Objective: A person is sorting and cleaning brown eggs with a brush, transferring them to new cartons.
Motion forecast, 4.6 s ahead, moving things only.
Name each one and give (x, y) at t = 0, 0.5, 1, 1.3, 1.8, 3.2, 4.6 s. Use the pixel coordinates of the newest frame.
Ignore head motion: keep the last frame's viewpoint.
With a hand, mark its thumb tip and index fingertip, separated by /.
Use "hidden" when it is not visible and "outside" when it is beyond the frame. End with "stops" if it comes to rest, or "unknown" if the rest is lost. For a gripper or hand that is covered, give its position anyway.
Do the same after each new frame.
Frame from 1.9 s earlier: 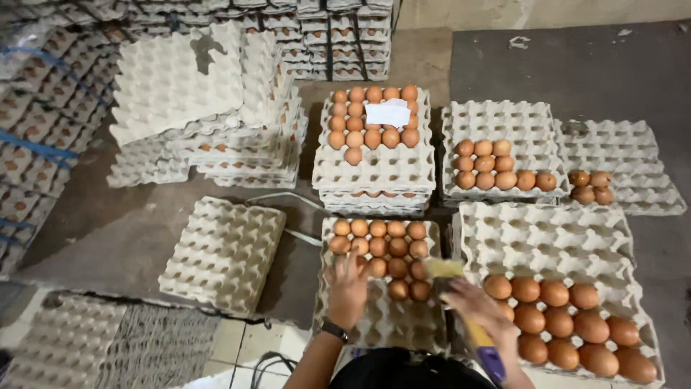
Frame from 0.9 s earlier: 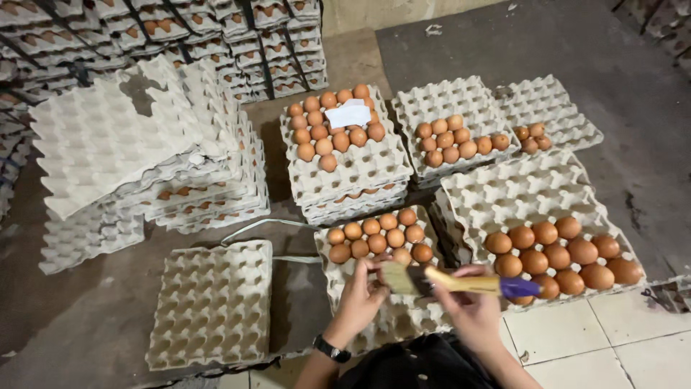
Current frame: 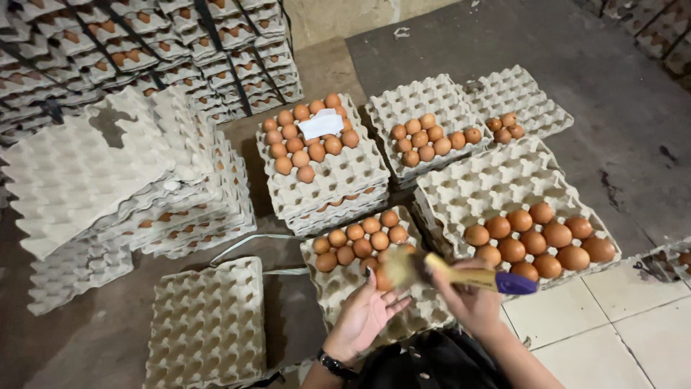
paintbrush with purple-tipped handle: (459, 276) (531, 261) outside (684, 196) (631, 186) (455, 251) (581, 245)
brown egg: (385, 277) (434, 246) (555, 201) (567, 208) stops
brown egg: (397, 275) (397, 275) (397, 275) (397, 275) (397, 275) (391, 272) (465, 214)
left hand: (371, 274)/(400, 267) (421, 240)/(459, 245) (550, 212)/(557, 190) (557, 222)/(573, 206) (519, 214)/(527, 200) (393, 282)/(383, 264) (452, 225)/(466, 207)
right hand: (437, 281)/(443, 276) (497, 259)/(507, 262) (665, 195)/outside (659, 190)/(686, 193) (604, 181)/(627, 181) (438, 254)/(437, 245) (562, 234)/(567, 234)

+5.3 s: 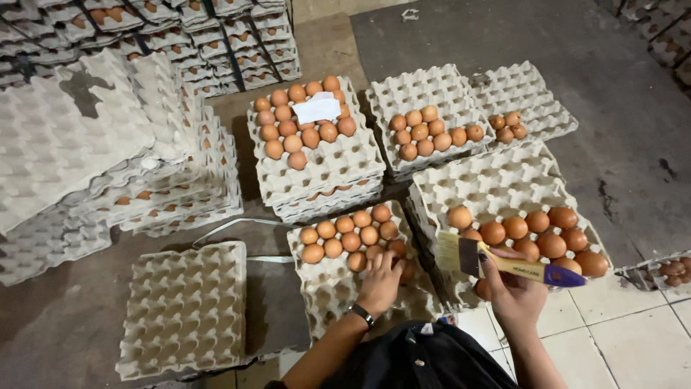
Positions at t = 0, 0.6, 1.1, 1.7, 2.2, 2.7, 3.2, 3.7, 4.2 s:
paintbrush with purple-tipped handle: (510, 265) (468, 259) (430, 284) (560, 243) (598, 244) (450, 250) (452, 247) (466, 266) (501, 270)
brown egg: (404, 270) (367, 282) (364, 283) (419, 246) (484, 209) stops
brown egg: (356, 260) (356, 260) (356, 260) (356, 260) (356, 260) (338, 264) (365, 264) (376, 256) (433, 247)
left hand: (395, 272)/(401, 261) (362, 296)/(357, 266) (361, 287)/(359, 263) (414, 250)/(413, 238) (468, 221)/(476, 199) (360, 275)/(354, 257) (362, 273)/(358, 253) (379, 271)/(375, 246) (423, 255)/(433, 249)
right hand: (489, 258)/(493, 252) (447, 257)/(446, 249) (417, 279)/(414, 279) (534, 231)/(547, 228) (582, 235)/(591, 234) (443, 253)/(444, 242) (433, 248)/(445, 242) (432, 266)/(460, 251) (487, 270)/(479, 269)

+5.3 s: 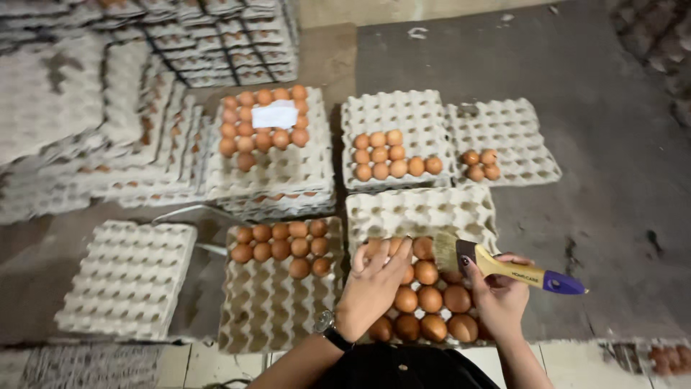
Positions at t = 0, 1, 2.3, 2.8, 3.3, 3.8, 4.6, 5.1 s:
paintbrush with purple-tipped handle: (505, 269) (401, 283) (329, 296) (331, 303) (377, 305) (428, 276) (619, 327) (550, 302)
brown egg: (299, 267) (299, 267) (299, 267) (299, 267) (308, 264) (338, 266) (465, 246) (456, 245)
left hand: (396, 267)/(410, 249) (258, 279)/(299, 266) (229, 272)/(242, 268) (266, 263)/(269, 236) (306, 276)/(303, 253) (326, 277)/(332, 251) (456, 259)/(481, 243) (429, 279)/(444, 252)
right hand: (472, 264)/(496, 264) (373, 278)/(391, 276) (326, 290)/(330, 287) (329, 300)/(327, 284) (359, 299)/(374, 298) (415, 268)/(426, 265) (597, 305)/(619, 316) (526, 286)/(544, 287)

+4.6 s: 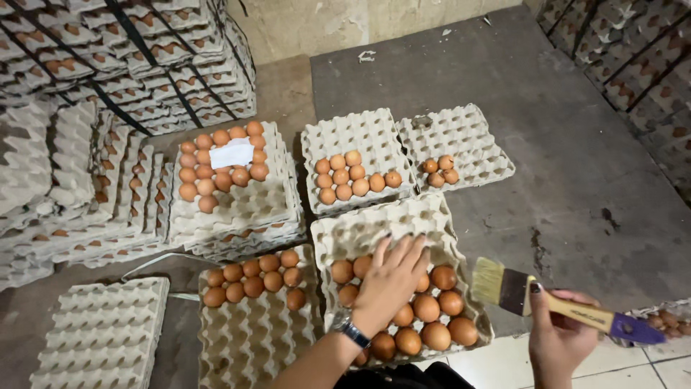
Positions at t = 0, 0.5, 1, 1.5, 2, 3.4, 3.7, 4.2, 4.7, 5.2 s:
paintbrush with purple-tipped handle: (564, 308) (497, 296) (431, 311) (304, 325) (290, 333) (307, 288) (358, 308) (454, 290) (460, 289) (473, 283)
brown egg: (296, 298) (296, 298) (296, 298) (296, 298) (296, 298) (283, 296) (316, 305) (365, 300) (381, 311) (385, 302)
left hand: (407, 269)/(425, 250) (375, 297)/(383, 268) (316, 315)/(330, 288) outside outside (205, 325)/(213, 318) (292, 329)/(291, 293) (364, 308)/(360, 280) (391, 326)/(371, 287) (386, 324)/(373, 282)
right hand: (541, 291)/(562, 297) (474, 284)/(491, 282) (412, 303)/(427, 296) (295, 326)/(300, 321) (284, 333)/(295, 330) (295, 305)/(295, 293) (329, 315)/(335, 286) (450, 280)/(438, 272) (434, 292)/(443, 277) (450, 287)/(457, 275)

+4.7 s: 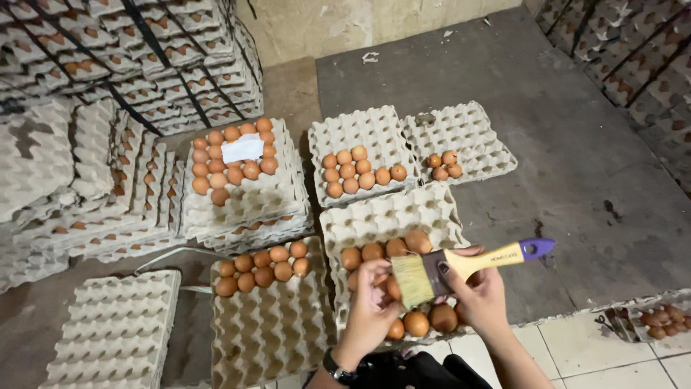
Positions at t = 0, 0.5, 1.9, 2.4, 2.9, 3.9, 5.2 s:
paintbrush with purple-tipped handle: (471, 265) (483, 260) (560, 289) (541, 292) (492, 243) (401, 266) (339, 309)
brown egg: (395, 286) (399, 277) (447, 236) stops
brown egg: (226, 286) (226, 286) (226, 286) (226, 286) (226, 286) (227, 286) (231, 304)
left hand: (406, 300)/(386, 263) (402, 296)/(388, 257) (449, 244)/(454, 234) (418, 251)/(418, 233) (365, 252)/(366, 240) (234, 298)/(233, 278) (249, 317)/(248, 289)
right hand: (446, 269)/(454, 255) (461, 264)/(467, 253) (526, 269)/(544, 268) (510, 277)/(526, 276) (472, 240)/(481, 238) (377, 262)/(388, 252) (312, 303)/(324, 293)

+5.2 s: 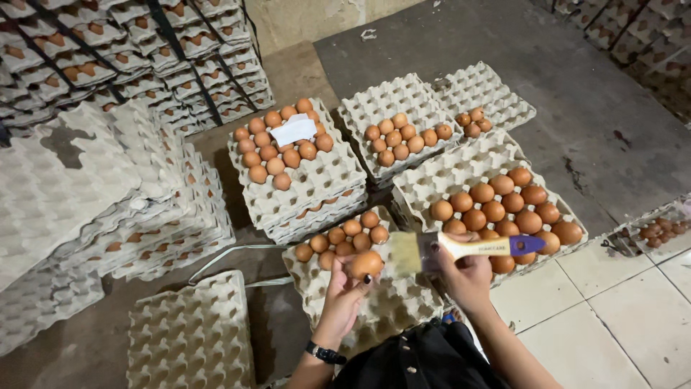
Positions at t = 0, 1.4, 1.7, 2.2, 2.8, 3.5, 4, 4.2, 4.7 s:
paintbrush with purple-tipped handle: (466, 249) (549, 188) (523, 182) (463, 213) (416, 238) (427, 230) (444, 264) (456, 259) (515, 242)
brown egg: (365, 265) (435, 181) (432, 189) stops
brown egg: (327, 260) (327, 260) (327, 260) (325, 259) (350, 259) (351, 268) (359, 272) (376, 277) (420, 253)
left hand: (370, 280)/(355, 256) (433, 197)/(434, 179) (424, 198)/(422, 192) (328, 266)/(323, 249) (355, 267)/(347, 249) (357, 288)/(344, 256) (351, 280)/(364, 272) (360, 282)/(376, 268) (403, 249)/(419, 247)
right hand: (437, 250)/(442, 239) (525, 186)/(528, 181) (497, 181)/(497, 174) (445, 220)/(444, 208) (398, 247)/(395, 229) (405, 242)/(407, 225) (409, 269)/(411, 251) (426, 264)/(433, 247) (487, 238)/(495, 230)

